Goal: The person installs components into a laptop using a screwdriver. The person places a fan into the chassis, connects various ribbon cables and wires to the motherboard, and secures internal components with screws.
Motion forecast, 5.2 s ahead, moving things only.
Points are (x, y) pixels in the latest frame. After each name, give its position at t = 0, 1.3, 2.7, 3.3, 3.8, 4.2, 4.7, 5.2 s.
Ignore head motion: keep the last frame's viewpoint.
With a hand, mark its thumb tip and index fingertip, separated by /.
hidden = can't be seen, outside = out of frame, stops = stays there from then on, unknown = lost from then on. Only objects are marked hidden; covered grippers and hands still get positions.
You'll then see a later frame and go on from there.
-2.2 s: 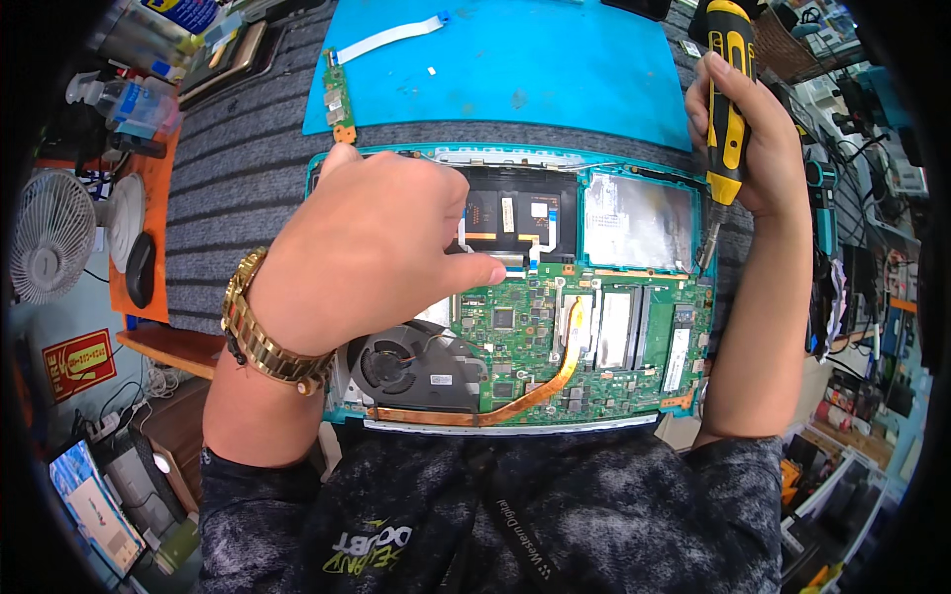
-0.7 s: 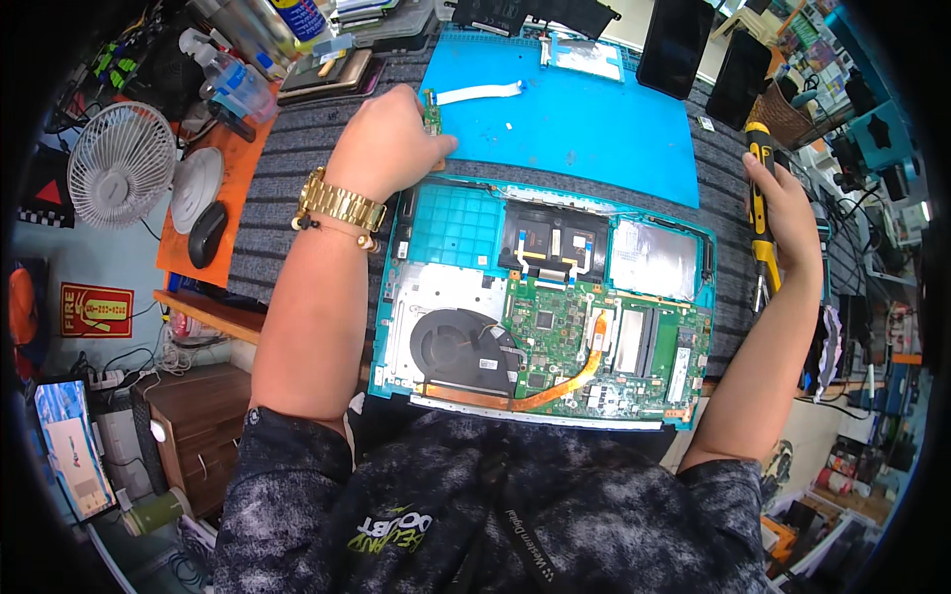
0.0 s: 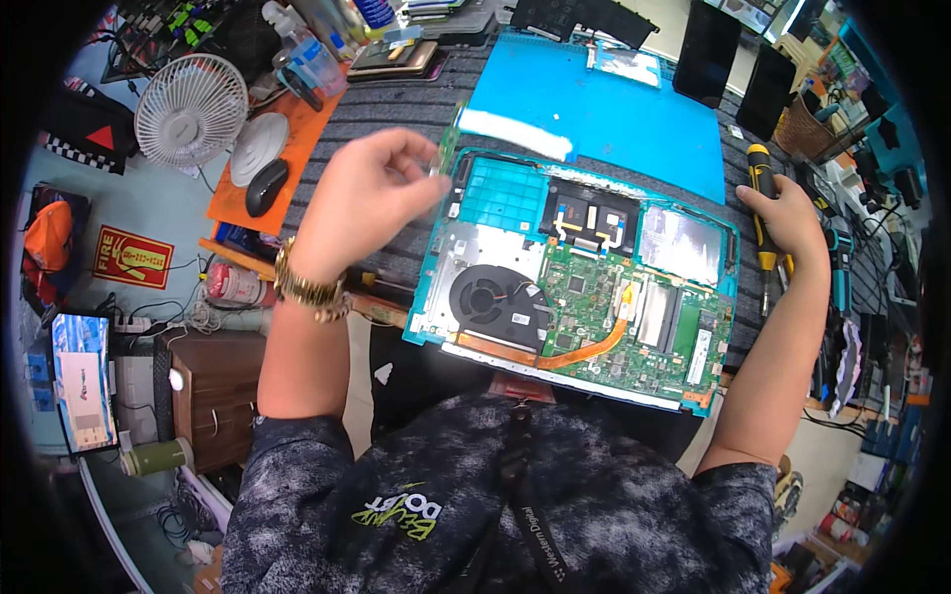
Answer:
yellow and black electric screwdriver: (764, 211) (737, 209) stops
small green circuit board with white ribbon cable: (447, 150) (416, 269) (421, 268) (431, 270) stops
left hand: (443, 183)/(431, 164) (416, 297)/(408, 271) (418, 297)/(410, 271) (428, 295)/(419, 265) (431, 297)/(422, 265) (433, 299)/(422, 267) (437, 308)/(425, 278) (438, 306)/(429, 277)
right hand: (742, 190)/(764, 188) (575, 268)/(551, 265) (566, 266)/(552, 260) (551, 246)/(549, 236) (542, 246)/(541, 237) stops

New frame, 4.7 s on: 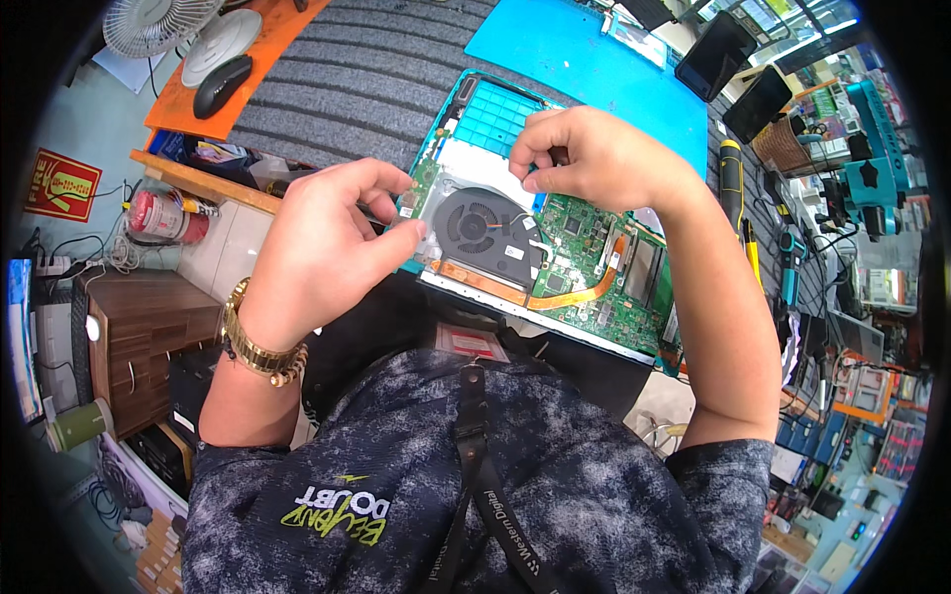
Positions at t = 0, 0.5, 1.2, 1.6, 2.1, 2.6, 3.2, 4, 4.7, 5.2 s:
right hand: (530, 188)/(526, 176) (535, 185)/(529, 174) (547, 197)/(534, 190) (545, 194)/(532, 193) (558, 192)/(538, 188) (552, 198)/(539, 189) (546, 192)/(541, 174) (553, 193)/(559, 162) (465, 183)/(442, 146) (448, 190)/(434, 165)

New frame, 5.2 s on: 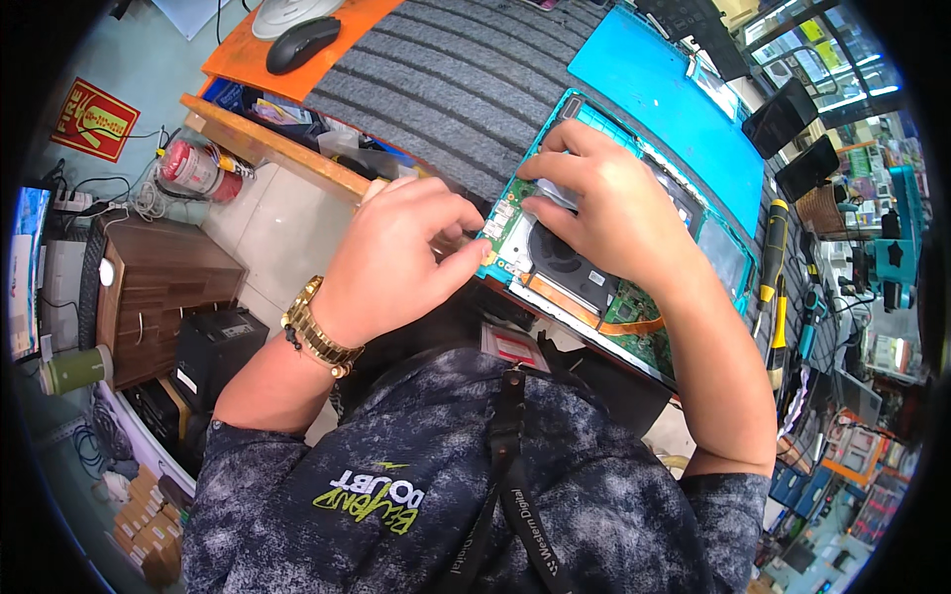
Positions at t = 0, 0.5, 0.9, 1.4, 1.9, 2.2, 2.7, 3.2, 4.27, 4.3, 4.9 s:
yellow and black electric screwdriver: (773, 252) (773, 252) (773, 252) (801, 233) (781, 74) (756, 56) (787, 56) (798, 59) (880, 133) (882, 133) (821, 145)
left hand: (480, 249)/(470, 232) (472, 249)/(503, 222) (501, 199)/(511, 173) outside outside outside (641, 55)/(637, 39) (643, 47)/(643, 36) (567, 91)/(564, 73) (563, 90)/(561, 73) (532, 162)/(530, 129)
right hand: (537, 204)/(530, 177) (545, 208)/(533, 179) (767, 259)/(789, 249) (781, 234)/(786, 254) (746, 53)/(761, 70) (724, 39)/(743, 56) (784, 43)/(772, 51) (790, 41)/(778, 47) (842, 101)/(819, 59) (841, 100)/(819, 58) (805, 113)/(782, 65)

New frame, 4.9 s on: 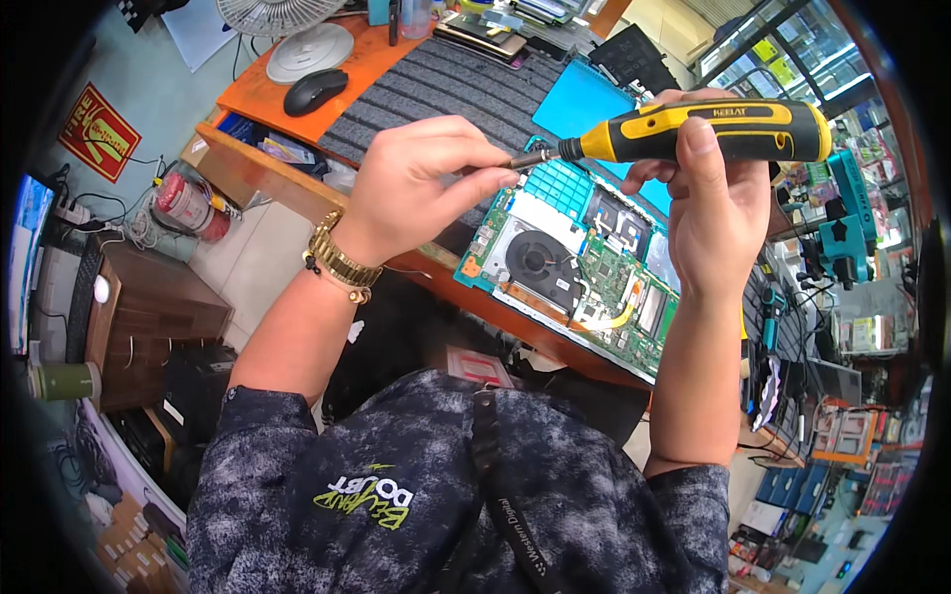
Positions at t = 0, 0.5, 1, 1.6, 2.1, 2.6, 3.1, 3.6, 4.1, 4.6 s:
yellow and black electric screwdriver: (691, 132) (609, 147) (591, 140) (580, 136) (573, 139) (568, 133) (788, 244) (721, 293) (721, 298) (731, 291)
black vape device: (394, 22) (394, 22) (394, 22) (394, 22) (394, 22) (394, 22) (394, 22) (394, 22) (357, 8) (479, 160)
left hand: (507, 183)/(505, 159) (484, 232)/(457, 252) (483, 235)/(461, 248) (485, 231)/(461, 253) (482, 238)/(460, 252) (481, 234)/(456, 253) (472, 239)/(451, 238) (413, 64)/(397, 64) (381, 21)/(360, 25) (491, 196)/(494, 190)
right hand: (693, 118)/(683, 88) (546, 175)/(577, 133) (528, 181)/(556, 140) (513, 184)/(538, 142) (507, 192)/(531, 142) (507, 187)/(532, 133) (797, 237)/(776, 214) (711, 297)/(725, 293) (712, 319)/(733, 306) (731, 314)/(748, 303)

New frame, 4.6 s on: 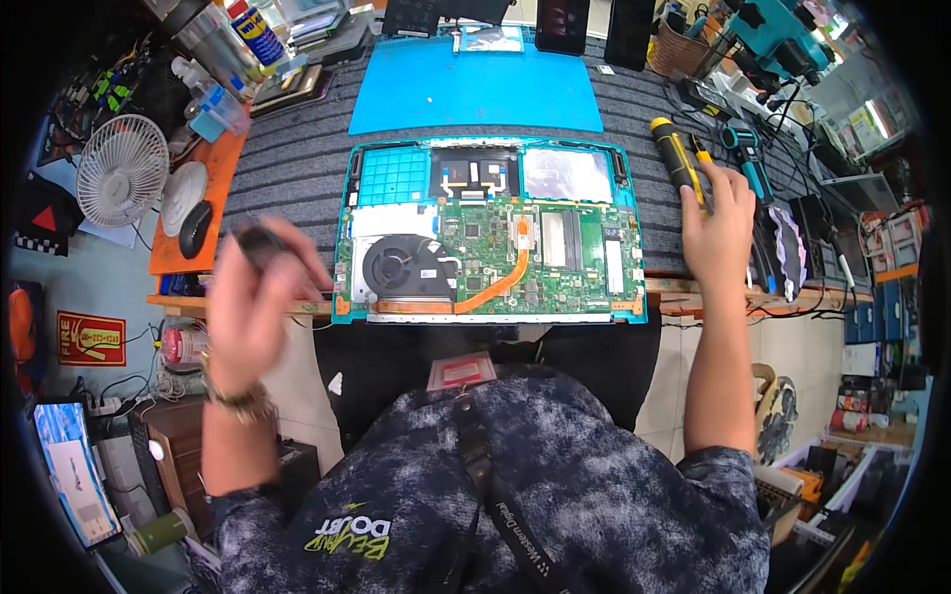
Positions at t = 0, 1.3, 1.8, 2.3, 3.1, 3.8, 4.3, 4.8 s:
black vape device: (260, 245) (572, 552) (579, 566) (605, 569) (571, 564) (212, 133) (209, 147) (221, 134)
metal tweezers: hidden hidden hidden hidden (676, 208) (702, 210) (692, 201) (678, 208)
left hand: (288, 263)/(296, 252) (582, 555)/(648, 534) (577, 548)/(642, 519) (582, 534)/(652, 499) (555, 526)/(618, 481) (229, 135)/(229, 136) (228, 135)/(213, 144) (397, 158)/(388, 148)
right hand: (692, 189)/(705, 166) (634, 198)/(628, 183) (697, 184)/(701, 165) (703, 176)/(709, 179) (684, 201)/(670, 188) (698, 195)/(687, 183) (678, 197)/(674, 185) (652, 203)/(648, 191)

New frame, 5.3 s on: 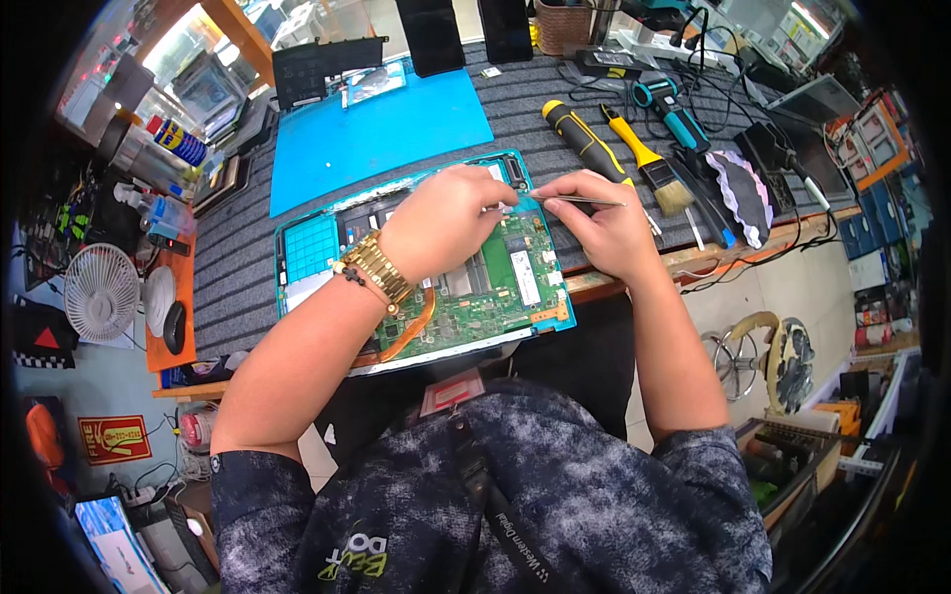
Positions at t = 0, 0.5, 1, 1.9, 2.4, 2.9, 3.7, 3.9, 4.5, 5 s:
left hand: (500, 215)/(509, 202) (502, 197)/(497, 190) (498, 192)/(492, 186) (499, 186)/(493, 188) (499, 185)/(495, 189) (501, 185)/(495, 189) (505, 189)/(500, 187) (503, 191)/(497, 187) (504, 194)/(498, 186) (503, 195)/(510, 184)

